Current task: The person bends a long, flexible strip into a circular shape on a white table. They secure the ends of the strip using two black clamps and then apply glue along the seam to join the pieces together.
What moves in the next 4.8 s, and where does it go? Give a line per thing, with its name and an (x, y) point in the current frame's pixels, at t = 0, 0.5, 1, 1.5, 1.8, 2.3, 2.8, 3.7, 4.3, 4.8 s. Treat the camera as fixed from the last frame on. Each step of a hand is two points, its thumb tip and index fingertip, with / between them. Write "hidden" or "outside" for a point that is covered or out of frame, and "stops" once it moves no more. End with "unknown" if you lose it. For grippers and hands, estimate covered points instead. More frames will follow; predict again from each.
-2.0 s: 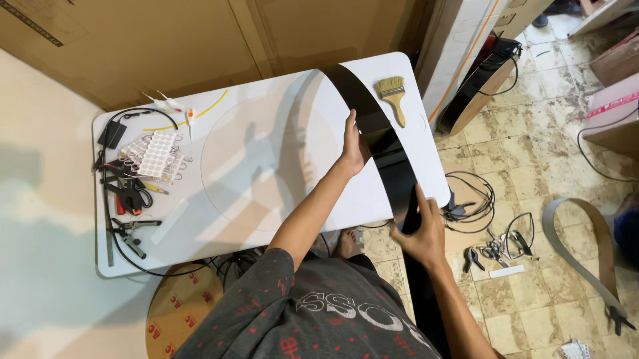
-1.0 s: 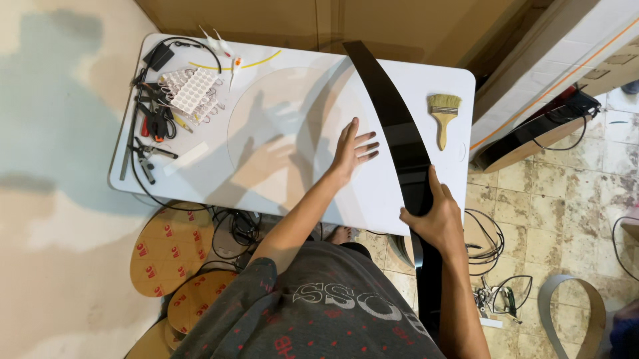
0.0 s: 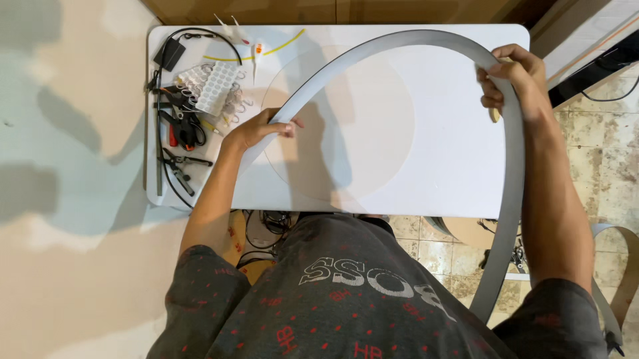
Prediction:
long flexible black and grey strip: (479, 55) outside outside outside outside outside outside (345, 12) (400, 40) (410, 45)
left hand: (291, 128)/(301, 127) (295, 96)/(281, 74) (358, 88)/(345, 74) (363, 118)/(363, 115) (373, 105)/(364, 99) (379, 79)/(338, 49) (342, 135)/(310, 120) (333, 179)/(295, 147) (353, 182)/(315, 153) (367, 185)/(327, 157)
right hand: (492, 70)/(496, 66) outside outside outside (374, 142)/(389, 119) (388, 199)/(389, 181) (390, 172)/(390, 160) (364, 138)/(387, 126) (377, 125)/(397, 115) (368, 185)/(358, 178)

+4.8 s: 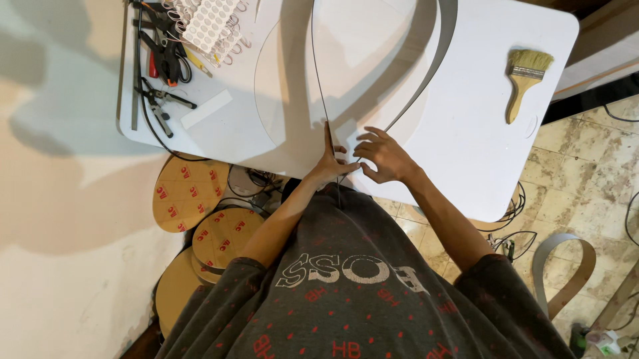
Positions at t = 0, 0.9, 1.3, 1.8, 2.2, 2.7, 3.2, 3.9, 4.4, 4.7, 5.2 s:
long flexible black and grey strip: (447, 15) (460, 18) outside outside outside (438, 87) (440, 93) (436, 92) (428, 92) (434, 91) (428, 91)
short white plastic strip: (206, 109) (206, 109) (206, 109) (202, 112) (207, 115) (302, 161) (324, 157) (328, 159) (328, 164) (326, 162) (323, 161)
left hand: (360, 165)/(325, 125) (311, 120)/(300, 119) (314, 110)/(293, 113) (214, 132)/(209, 115) (209, 134)/(205, 117) (301, 152)/(303, 151) (326, 153)/(323, 152) (322, 158)/(318, 156) (320, 155)/(316, 153) (313, 157)/(310, 153) (312, 156)/(310, 152)
right hand: (361, 166)/(353, 157) (340, 169)/(346, 155) (339, 153)/(345, 153) (324, 151)/(332, 152) (318, 153)/(323, 155) (329, 151)/(337, 155) (326, 151)/(336, 155) (344, 153)/(345, 156) (346, 159)/(345, 163) (352, 156)/(347, 159) (335, 159)/(338, 164)

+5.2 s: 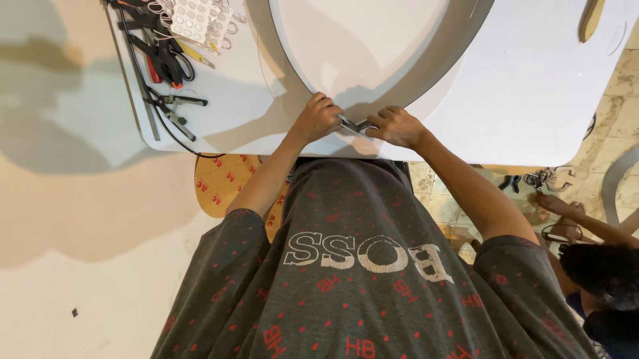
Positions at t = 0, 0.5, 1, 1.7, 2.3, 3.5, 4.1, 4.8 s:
long flexible black and grey strip: (476, 15) (476, 19) (465, 13) (454, 7) (447, 19) (461, 12) (477, 3) outside
short white plastic strip: (354, 130) (360, 127) (365, 132) (370, 142) (367, 134) (370, 128) (373, 127) (381, 125)
left hand: (340, 125)/(337, 122) (347, 117)/(340, 117) (357, 118)/(346, 118) (360, 121)/(360, 121) (351, 121)/(347, 123) (357, 123)/(350, 116) (360, 121)/(352, 116) (364, 116)/(367, 98)
right hand: (368, 127)/(372, 131) (366, 135)/(382, 133) (352, 108)/(363, 104) (380, 110)/(371, 89) (364, 142)/(365, 124) (373, 96)/(383, 100) (374, 99)/(383, 98) (373, 90)/(381, 93)

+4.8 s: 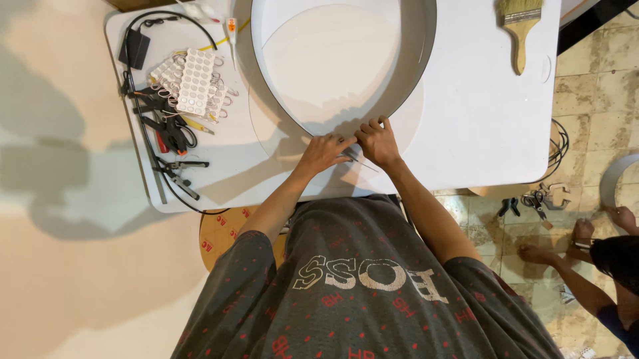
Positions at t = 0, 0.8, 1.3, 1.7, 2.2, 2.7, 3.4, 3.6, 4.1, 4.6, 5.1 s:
long flexible black and grey strip: (427, 15) outside outside outside outside outside outside outside (263, 4) (265, 11) (265, 11)
short white plastic strip: (360, 163) (362, 156) (364, 149) (367, 145) (368, 143) (373, 146) (374, 150) stops
left hand: (349, 159)/(348, 143) (356, 157)/(352, 153) (356, 135)/(350, 143) (358, 140)/(369, 127) (354, 147)/(374, 123) (355, 144)/(374, 122) (350, 158)/(375, 121) (353, 155)/(376, 122) (360, 146)/(375, 124) stops
right hand: (353, 137)/(360, 138) (376, 140)/(368, 119) (371, 127)/(373, 120) (370, 155)/(367, 133) (374, 145)/(373, 148) (381, 151)/(380, 151) (387, 159)/(387, 158) (387, 157)/(387, 156) (376, 165)/(382, 147) (384, 166)/(385, 153) (387, 162)/(384, 154)

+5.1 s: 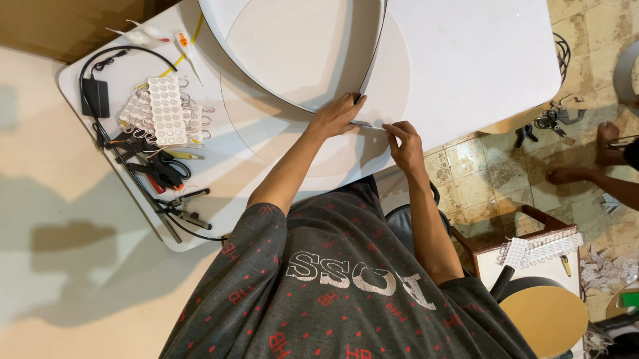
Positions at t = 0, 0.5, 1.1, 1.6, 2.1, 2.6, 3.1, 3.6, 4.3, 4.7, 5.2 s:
long flexible black and grey strip: (213, 15) outside outside outside outside outside outside outside outside outside outside
short white plastic strip: (372, 126) (366, 123) (375, 151) (382, 138) (389, 127) (395, 117) stops
black spring clamp with orange tips: (165, 175) (165, 175) (185, 176) (185, 176) (182, 121) (472, 71) (455, 94) (452, 99) (464, 101) (463, 78) (461, 80)
left hand: (352, 126)/(364, 98) (350, 124)/(351, 103) (281, 120)/(263, 109) (232, 96)/(217, 89) (343, 70)/(338, 61) (373, 119)/(383, 92) (370, 113)/(381, 81) stops
right hand: (388, 132)/(383, 124) (334, 108)/(334, 95) (182, 181)/(169, 189) (178, 180)/(164, 180) (171, 138)/(170, 135) (478, 84)/(489, 83) (472, 101)/(475, 97) (464, 132)/(476, 74) (488, 69)/(497, 102) (532, 72)/(480, 106) (457, 117)/(485, 69)

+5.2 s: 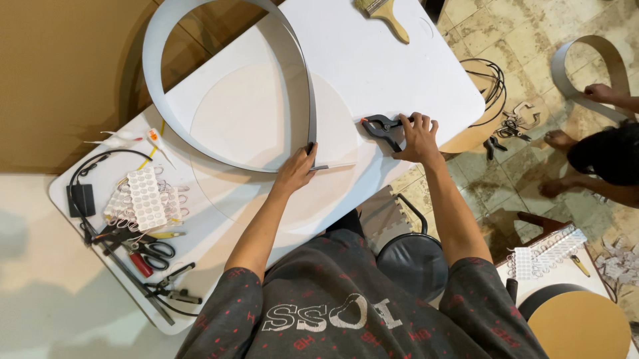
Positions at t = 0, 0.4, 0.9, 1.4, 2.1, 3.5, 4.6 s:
long flexible black and grey strip: (172, 12) (155, 51) (156, 80) (157, 93) (161, 104) (161, 18) (305, 15)
short white plastic strip: (335, 167) (339, 166) (327, 167) (324, 166) (320, 167) (343, 164) (309, 154)
black spring clamp with orange tips: (383, 128) (377, 142) (354, 164) (335, 175) (324, 175) (332, 170) (302, 173)
left hand: (313, 171)/(316, 144) (313, 172)/(316, 146) (315, 172)/(319, 144) (316, 171)/(318, 144) (322, 167)/(320, 143) (309, 168)/(319, 145) (296, 183)/(292, 187)
right hand: (391, 158)/(400, 115) (383, 158)/(400, 123) (359, 177)/(386, 118) (328, 192)/(347, 153) (321, 193)/(325, 157) (354, 142)/(338, 131) (330, 131)/(328, 133)

